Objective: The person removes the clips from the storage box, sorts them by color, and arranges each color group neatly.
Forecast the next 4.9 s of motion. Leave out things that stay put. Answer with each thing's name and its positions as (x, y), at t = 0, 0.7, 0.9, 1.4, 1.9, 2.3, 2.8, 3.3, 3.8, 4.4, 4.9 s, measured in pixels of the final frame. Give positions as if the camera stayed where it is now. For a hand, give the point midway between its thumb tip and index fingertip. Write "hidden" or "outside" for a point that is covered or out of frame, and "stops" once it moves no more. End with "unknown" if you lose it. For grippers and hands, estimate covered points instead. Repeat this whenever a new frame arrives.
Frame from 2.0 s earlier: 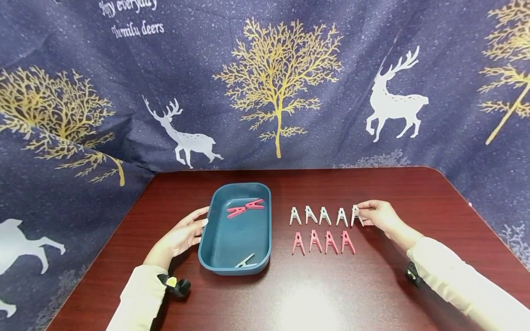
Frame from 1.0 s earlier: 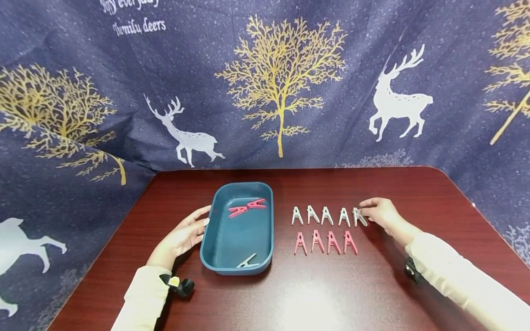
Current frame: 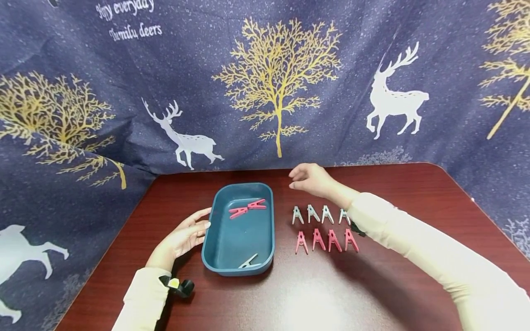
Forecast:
pink clothespin: (257, 204) (257, 204) (257, 204) (250, 205) (250, 206) (250, 207) (251, 208) (248, 200) (258, 200) (285, 203) (314, 208)
right hand: (290, 182) (251, 194) (247, 199) (249, 204) (252, 208) (253, 207) (252, 206) (249, 203) (256, 201) (284, 203) (314, 208)

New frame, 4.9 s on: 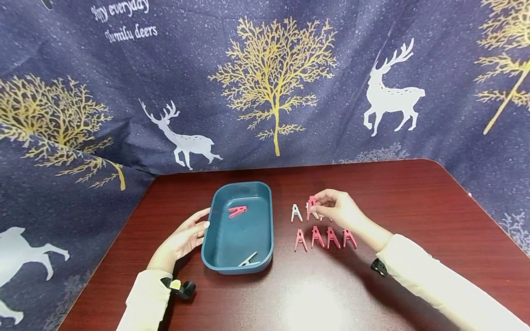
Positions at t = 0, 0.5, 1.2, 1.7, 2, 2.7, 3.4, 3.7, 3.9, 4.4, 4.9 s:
pink clothespin: (311, 206) (336, 214) (360, 231) stops
right hand: (312, 206) (337, 214) (359, 232) (365, 235) (367, 235) (352, 223) (299, 206) (279, 203) (266, 202) (245, 203) (237, 205)

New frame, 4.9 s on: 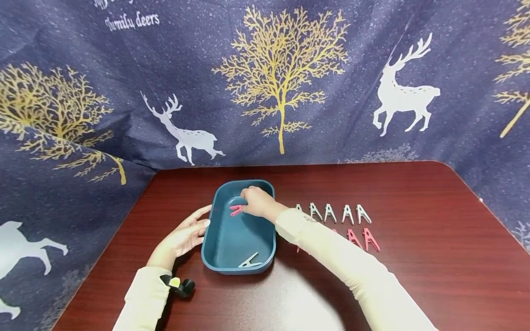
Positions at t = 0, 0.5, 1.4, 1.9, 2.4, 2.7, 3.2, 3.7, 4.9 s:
pink clothespin: (238, 210) (238, 210) (237, 207) (234, 205) (241, 203) (250, 200) (272, 199) (293, 204) (368, 231)
right hand: (240, 204) (242, 212) (238, 207) (233, 206) (241, 198) (249, 192) (270, 190) (292, 193) (363, 216)

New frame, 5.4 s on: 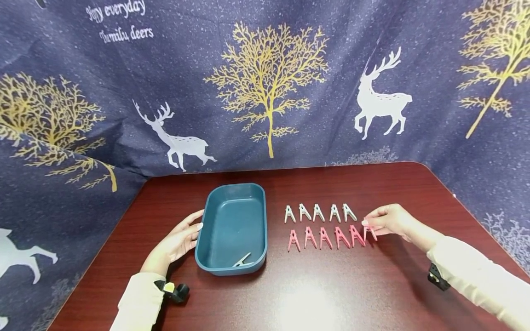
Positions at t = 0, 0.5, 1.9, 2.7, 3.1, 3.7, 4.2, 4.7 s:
pale green clothespin: (242, 262) (242, 262) (242, 262) (242, 262) (237, 262) (234, 260) (227, 243) (230, 228)
right hand: (363, 224) (369, 231) (267, 230) (233, 259) (242, 257) (242, 256) (224, 244) (228, 225)

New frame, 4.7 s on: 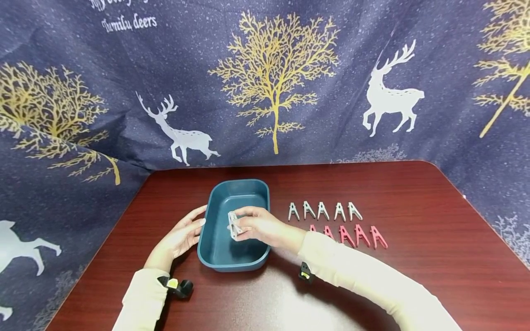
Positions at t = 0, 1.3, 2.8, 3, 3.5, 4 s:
pale green clothespin: (234, 225) (285, 216) (354, 202) (359, 201) (367, 206) (371, 210)
right hand: (232, 222) (283, 215) (355, 198) (360, 199) (368, 206) (374, 209)

